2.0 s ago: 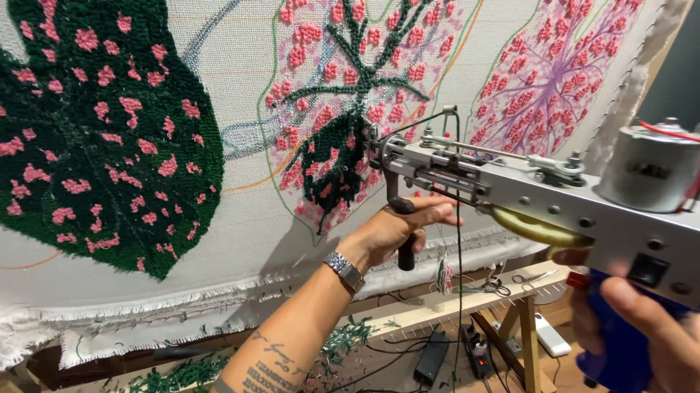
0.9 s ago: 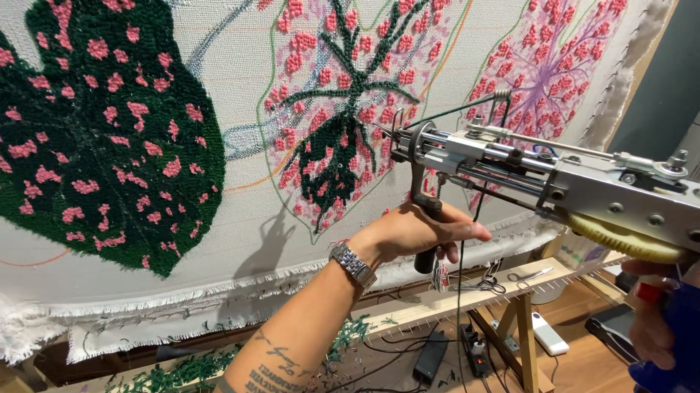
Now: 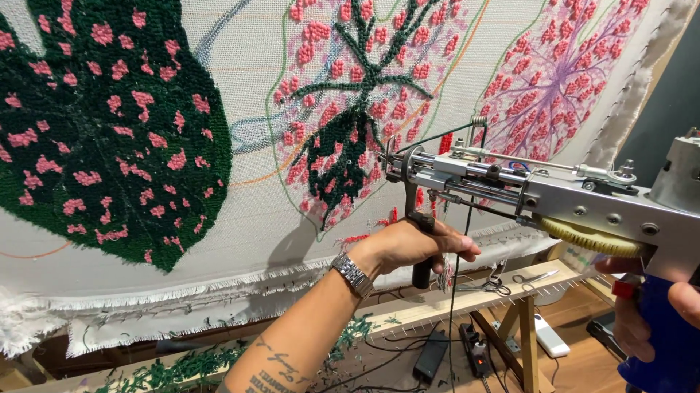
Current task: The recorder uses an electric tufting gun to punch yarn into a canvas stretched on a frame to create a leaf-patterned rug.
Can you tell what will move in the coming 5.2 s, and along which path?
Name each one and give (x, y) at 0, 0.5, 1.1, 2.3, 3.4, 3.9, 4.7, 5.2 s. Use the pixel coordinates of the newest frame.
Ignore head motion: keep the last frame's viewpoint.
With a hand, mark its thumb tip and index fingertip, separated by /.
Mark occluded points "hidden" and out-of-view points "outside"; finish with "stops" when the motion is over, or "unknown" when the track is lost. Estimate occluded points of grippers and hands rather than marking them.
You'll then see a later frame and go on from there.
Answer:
silver and blue tufting gun: (607, 213) (591, 215) (571, 211) (505, 212) (494, 220) (582, 221) (530, 215) (470, 213)
left hand: (468, 242)/(474, 251) (467, 236)/(477, 240) (458, 225)/(470, 239) (428, 228)/(438, 232) (423, 222)/(432, 219) (454, 241)/(465, 250) (433, 249)/(439, 256) (415, 220)/(422, 225)
right hand: (670, 280)/(609, 285) (646, 287)/(592, 283) (623, 280)/(577, 276) (542, 275)/(545, 273) (528, 291)/(533, 272) (637, 300)/(610, 311) (573, 281)/(561, 265) (499, 280)/(504, 273)

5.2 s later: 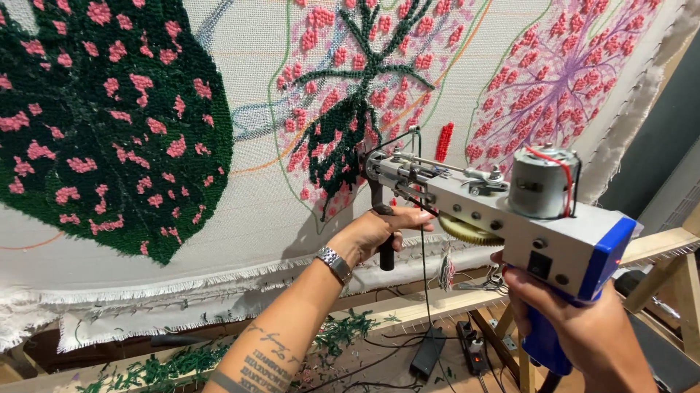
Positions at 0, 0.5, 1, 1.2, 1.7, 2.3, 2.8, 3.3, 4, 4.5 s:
silver and blue tufting gun: (481, 209) (471, 205) (488, 199) (521, 202) (581, 217) (587, 219) (564, 216) (542, 213) (479, 204) (479, 201)
left hand: (424, 214)/(430, 219) (414, 210)/(420, 214) (422, 208)/(429, 205) (441, 220)/(452, 204) (474, 230)/(483, 232) (477, 227)/(484, 236) (460, 252)/(459, 258) (447, 254)/(445, 257) (416, 218)/(413, 226) (413, 213)/(411, 220)
right hand: (511, 277)/(515, 270) (496, 273)/(498, 272) (515, 270)/(515, 260) (564, 278)/(555, 260) (633, 297)/(604, 302) (641, 301)/(616, 307) (618, 291)/(578, 275) (591, 285)/(563, 271) (500, 273)/(493, 269) (500, 267)/(488, 273)

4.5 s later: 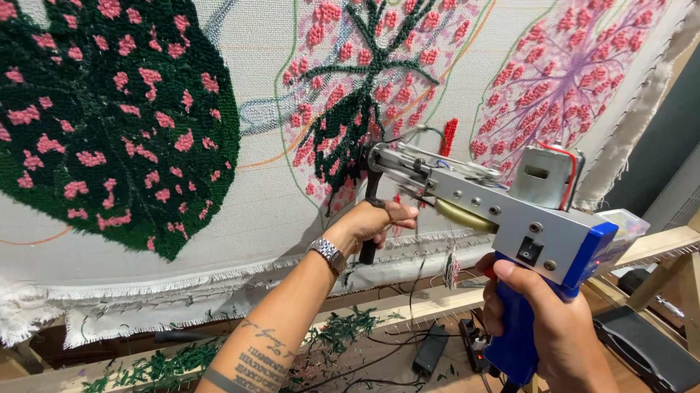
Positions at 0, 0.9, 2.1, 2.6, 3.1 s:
silver and blue tufting gun: (481, 201) (580, 206) (615, 209) (630, 242) (599, 196)
left hand: (415, 212)/(412, 219) (474, 224)/(481, 226) (455, 237)/(448, 224) (481, 254)/(495, 254) (436, 235)/(457, 240)
right hand: (503, 267)/(491, 274) (643, 288)/(597, 274) (681, 294)/(618, 273) unknown

